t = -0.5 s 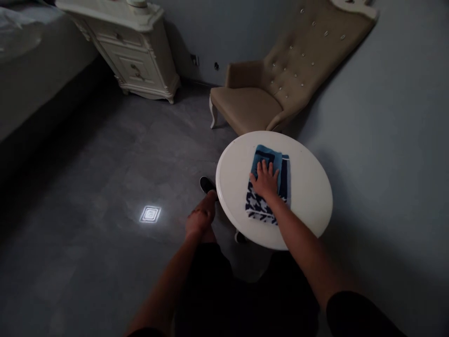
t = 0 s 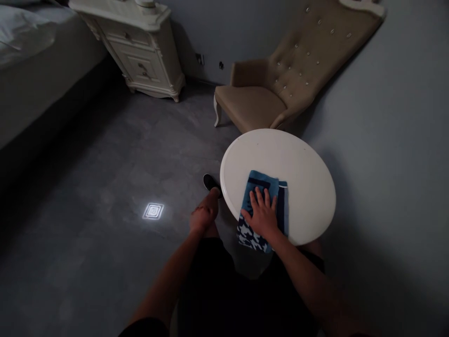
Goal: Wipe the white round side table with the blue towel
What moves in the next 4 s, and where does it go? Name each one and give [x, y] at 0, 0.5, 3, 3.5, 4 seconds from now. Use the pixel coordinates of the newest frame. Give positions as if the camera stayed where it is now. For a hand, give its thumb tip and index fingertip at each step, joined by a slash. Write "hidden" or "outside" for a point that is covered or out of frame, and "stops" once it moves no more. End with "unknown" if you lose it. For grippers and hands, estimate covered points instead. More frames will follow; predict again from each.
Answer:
blue patterned towel: [264, 211] [264, 153] [247, 204] [249, 153] [235, 173]
right hand: [242, 209]/[249, 189] [250, 140]/[258, 132] [224, 205]/[228, 184] [234, 138]/[242, 131] [217, 165]/[220, 155]

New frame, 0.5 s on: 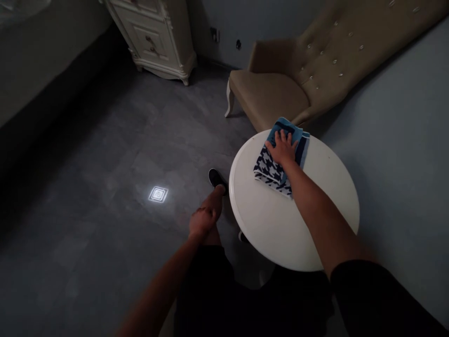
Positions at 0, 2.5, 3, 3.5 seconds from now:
blue patterned towel: [281, 157] [257, 220] [264, 156] [246, 180]
right hand: [267, 141]/[277, 132] [231, 218]/[238, 194] [249, 137]/[258, 130] [227, 169]/[231, 156]

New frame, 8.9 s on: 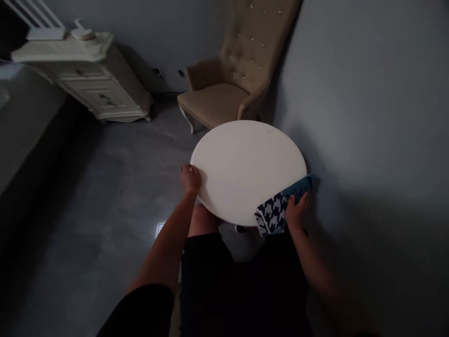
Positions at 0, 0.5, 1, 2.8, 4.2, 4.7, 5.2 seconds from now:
blue patterned towel: [284, 206] [254, 208] [209, 196] [287, 201] [282, 188] [248, 193] [271, 187]
left hand: [193, 167]/[194, 166] [188, 169]/[188, 167] [179, 193]/[178, 192] unknown
right hand: [292, 196]/[305, 191] [238, 226]/[239, 209] [192, 201]/[189, 195] [294, 185]/[306, 181] [267, 174]/[273, 164] [229, 184]/[235, 169] [257, 174]/[257, 166]

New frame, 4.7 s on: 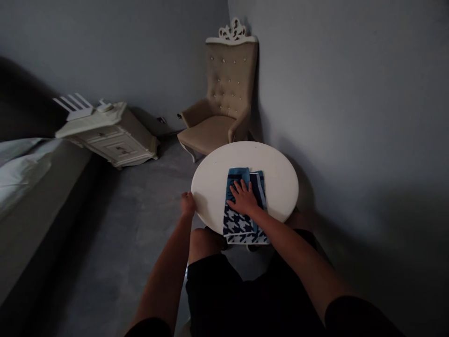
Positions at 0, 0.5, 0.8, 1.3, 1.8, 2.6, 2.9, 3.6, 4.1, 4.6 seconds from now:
blue patterned towel: [246, 206] [266, 196] [266, 196] [249, 206] [214, 208] [239, 153] [276, 164] [210, 168] [278, 165] [213, 168]
right hand: [227, 201]/[230, 186] [251, 187]/[250, 180] [258, 189]/[259, 181] [269, 190]/[267, 186] [282, 190]/[291, 182] [282, 190]/[290, 181] [282, 190]/[290, 181] [281, 189]/[289, 181] [283, 187]/[299, 179] [282, 186]/[298, 181]

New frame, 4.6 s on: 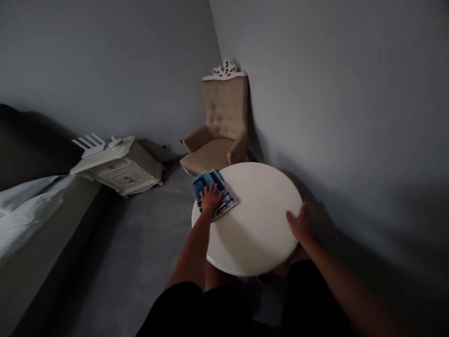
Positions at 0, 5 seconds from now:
blue patterned towel: [214, 194] [249, 217]
left hand: [224, 192]/[217, 185] [264, 222]/[256, 207]
right hand: [287, 209]/[304, 201] [291, 245]/[297, 238]

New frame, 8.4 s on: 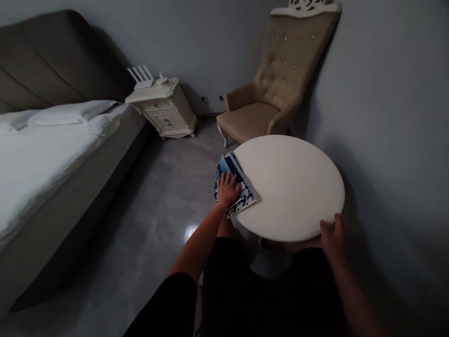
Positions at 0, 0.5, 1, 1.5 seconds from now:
blue patterned towel: [234, 185] [242, 159] [280, 144] [329, 185]
left hand: [239, 184]/[235, 175] [247, 151]/[241, 146] [291, 139]/[284, 132] [346, 197]/[350, 187]
right hand: [318, 218]/[329, 210] [314, 213]/[325, 206] [315, 212]/[329, 204] [328, 214]/[346, 210]

